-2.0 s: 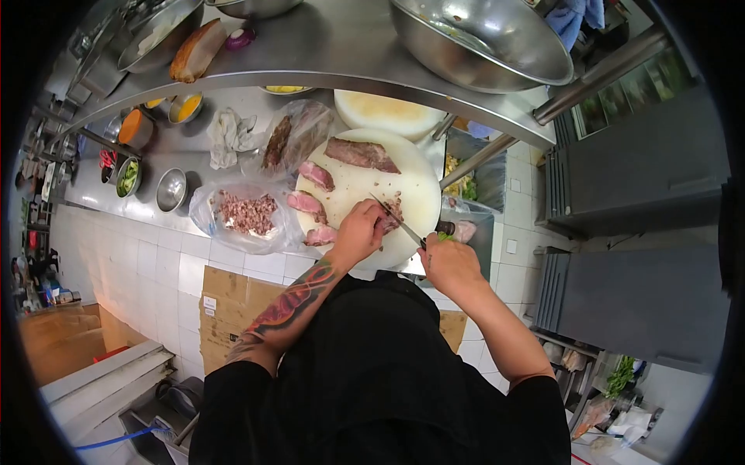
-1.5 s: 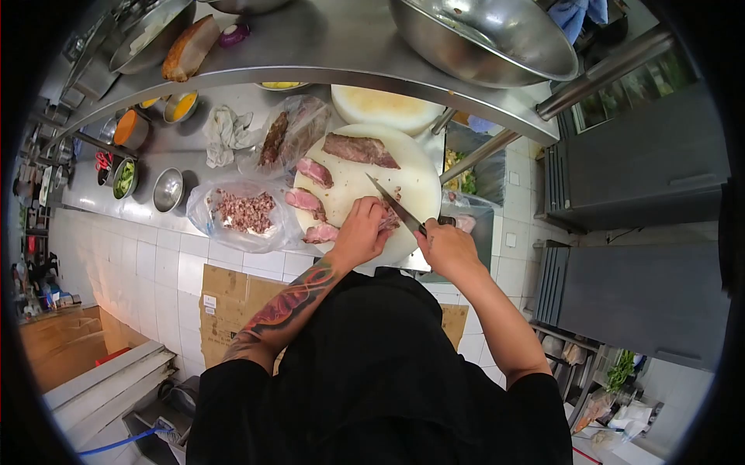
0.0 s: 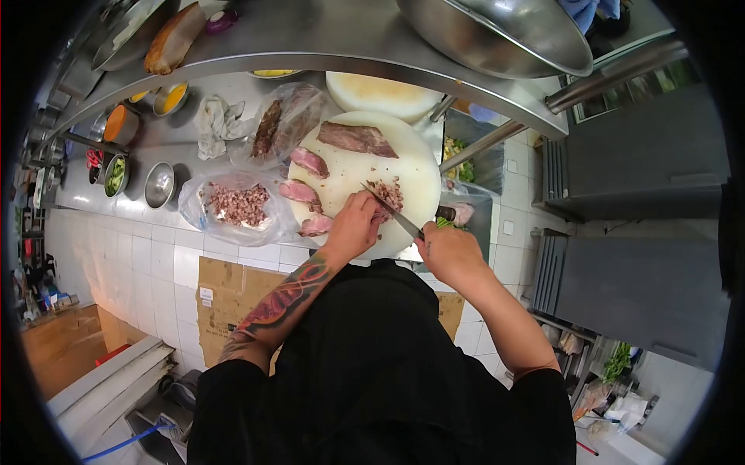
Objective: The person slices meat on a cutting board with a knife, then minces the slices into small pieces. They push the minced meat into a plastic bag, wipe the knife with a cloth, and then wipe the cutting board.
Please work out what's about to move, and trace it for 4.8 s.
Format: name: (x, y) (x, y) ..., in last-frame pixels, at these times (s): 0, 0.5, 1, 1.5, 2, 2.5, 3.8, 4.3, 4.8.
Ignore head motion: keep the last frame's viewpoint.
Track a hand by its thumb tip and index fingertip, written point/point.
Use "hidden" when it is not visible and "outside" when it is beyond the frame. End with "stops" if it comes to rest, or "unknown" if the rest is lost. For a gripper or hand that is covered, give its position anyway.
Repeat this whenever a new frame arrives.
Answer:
kitchen knife with black handle: (400, 219) (391, 211) (404, 210) (397, 225) (388, 211) (401, 213) (395, 214) (384, 202) (381, 203)
left hand: (377, 218)/(377, 206) (372, 219)/(372, 207) (360, 194)/(368, 185) (374, 218)/(373, 208) (377, 220)/(374, 206) (346, 194)/(352, 171) (373, 212)/(373, 201) (371, 210)/(373, 203) (369, 212)/(370, 206)
right hand: (418, 237)/(433, 236) (405, 232)/(420, 228) (418, 235)/(424, 232) (413, 246)/(428, 245) (404, 228)/(417, 227) (411, 238)/(423, 235) (411, 234)/(425, 234) (397, 219)/(411, 216) (398, 224)/(411, 222)

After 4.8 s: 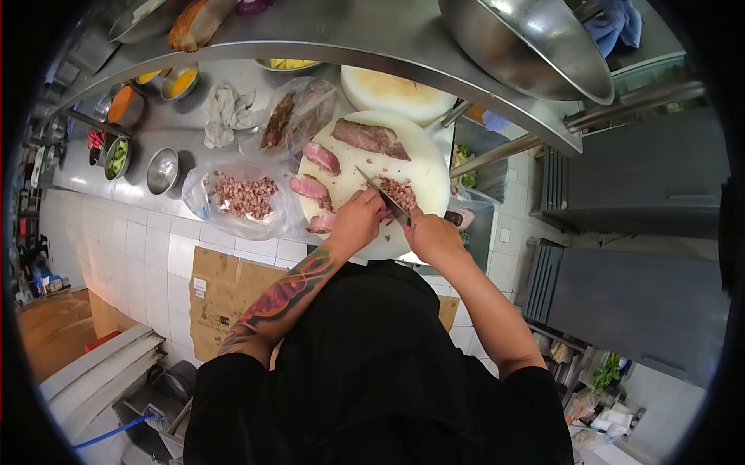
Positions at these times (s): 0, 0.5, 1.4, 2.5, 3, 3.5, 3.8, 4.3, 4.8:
kitchen knife with black handle: (392, 205) (391, 208) (389, 210) (401, 220) (395, 218) (385, 209) (382, 212) (397, 210) (442, 219)
left hand: (379, 213)/(381, 207) (376, 214)/(379, 210) (369, 214)/(373, 211) (382, 221)/(383, 211) (374, 218)/(376, 215) (367, 218)/(372, 217) (366, 220)/(371, 220) (373, 220)/(375, 218) (389, 177)/(375, 156)
right hand: (408, 226)/(420, 224) (404, 225)/(416, 222) (402, 229)/(416, 225) (416, 241)/(430, 241) (406, 234)/(418, 233) (398, 228)/(411, 227) (396, 231)/(408, 230) (409, 232)/(419, 228) (449, 241)/(441, 247)

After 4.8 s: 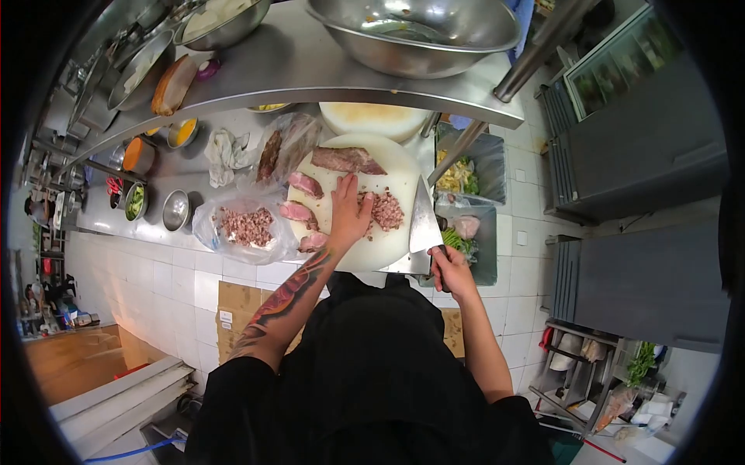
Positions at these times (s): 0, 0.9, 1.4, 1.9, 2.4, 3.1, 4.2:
kitchen knife with black handle: (425, 226) (400, 227) (289, 229) (331, 219) (424, 240) (417, 235) (369, 228)
bunch of chopped meat pieces: (383, 212) (395, 217) (271, 214) (236, 220) hidden hidden hidden
left hand: (368, 193)/(354, 176) (406, 206)/(406, 191) (260, 199)/(253, 184) (221, 212)/(218, 206) (380, 206)/(384, 187) (356, 223)/(359, 210) (350, 208)/(355, 194)
right hand: (433, 245)/(429, 253) (389, 250)/(392, 256) (291, 246)/(301, 242) (347, 247)/(350, 238) (437, 259)/(428, 265) (428, 254)/(421, 262) (377, 251)/(379, 261)

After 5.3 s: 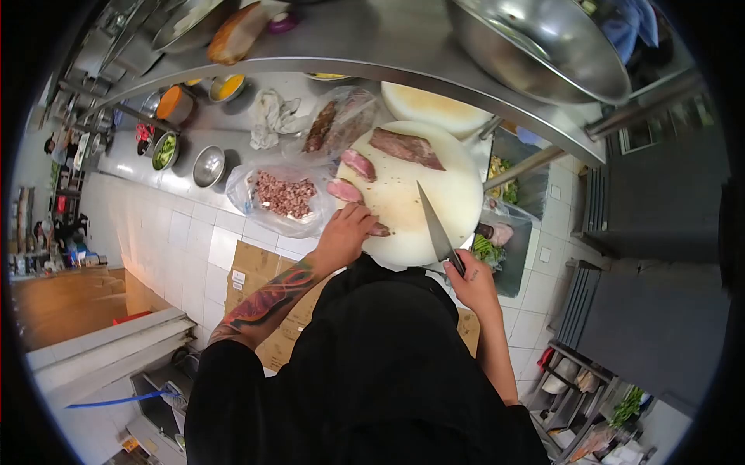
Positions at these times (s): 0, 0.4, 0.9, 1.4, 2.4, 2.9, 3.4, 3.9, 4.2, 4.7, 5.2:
kitchen knife with black handle: (439, 232) (466, 231) (465, 231) (438, 231) (424, 219) (430, 228) (435, 230) (425, 225) (436, 224) (428, 231) (437, 216)
pink meat slice with browned edge: (370, 228) (395, 231) (422, 230) (421, 230) (421, 229) (420, 227) (418, 226) (420, 224) (418, 222) (420, 218) (421, 216)
left hand: (364, 235)/(375, 217) (384, 230)/(397, 219) (411, 231)/(430, 223) (411, 230)/(422, 230) (407, 226)/(418, 224) (406, 225)/(415, 223) (410, 226)/(414, 221) (411, 227)/(413, 224) (405, 222)/(407, 216) (403, 219)/(407, 216) (419, 232)/(413, 215)
right hand: (447, 261)/(450, 254) (472, 257)/(472, 249) (473, 264)/(480, 254) (455, 260)/(466, 260) (442, 245)/(457, 247) (447, 250)/(463, 253) (451, 253)/(465, 256) (438, 248)/(455, 252) (449, 246)/(466, 249) (441, 252)/(456, 254) (448, 244)/(459, 243)

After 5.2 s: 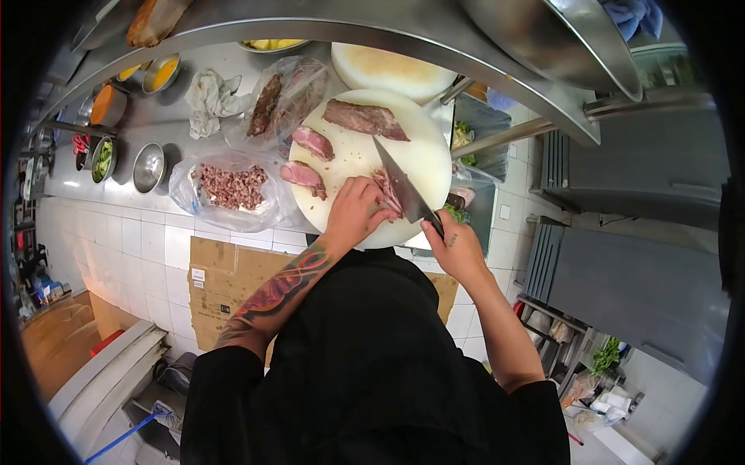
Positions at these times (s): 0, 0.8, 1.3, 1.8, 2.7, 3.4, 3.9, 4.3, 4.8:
kitchen knife with black handle: (407, 193) (384, 200) (404, 196) (395, 204) (411, 223) (406, 221) (399, 211) (380, 203) (398, 220)
pink meat slice with browned edge: (303, 176) (303, 176) (303, 176) (322, 191) (384, 212) stops
left hand: (387, 212)/(380, 193) (358, 195)/(365, 191) (383, 210)/(377, 190) (315, 197)/(327, 177) (369, 214)/(382, 209) (367, 215)/(380, 209) (366, 213)/(376, 209) stops
right hand: (423, 223)/(434, 220) (407, 221)/(422, 220) (419, 225)/(426, 223) (413, 223)/(426, 223) (433, 250)/(449, 249) (427, 244)/(443, 242) (423, 233)/(438, 231) (407, 226)/(421, 224) (423, 243)/(438, 240)

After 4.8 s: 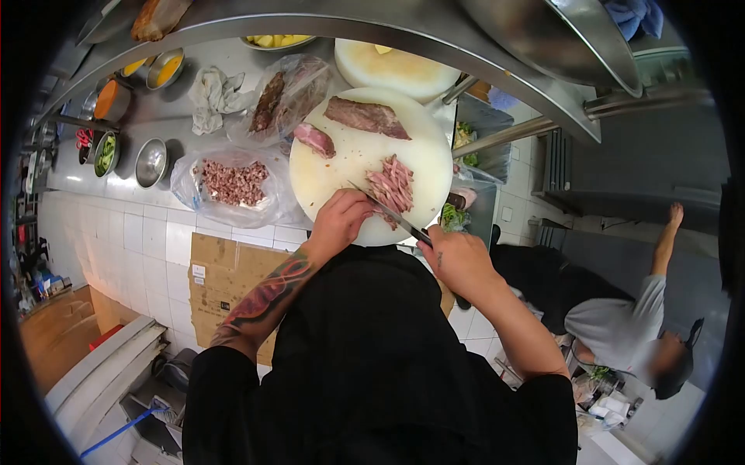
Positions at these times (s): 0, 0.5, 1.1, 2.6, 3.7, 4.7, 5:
kitchen knife with black handle: (397, 217) (394, 202) (375, 202) (472, 237) (418, 184) (397, 176) (388, 168)
pink meat slice with browned edge: (395, 180) (395, 180) (395, 180) (395, 210) (390, 185) stops
pink meat slice with browned edge: (383, 212) (378, 207) (379, 210) (392, 215) (386, 190) stops
left hand: (366, 211)/(370, 205) (361, 210)/(367, 206) (357, 209)/(365, 205) (393, 226)/(416, 196) (395, 188)/(390, 176) stops
right hand: (422, 241)/(437, 239) (413, 225)/(427, 221) (400, 224)/(416, 221) (476, 278)/(490, 271) (436, 212)/(448, 212) (416, 201)/(433, 202) (409, 191)/(423, 193)

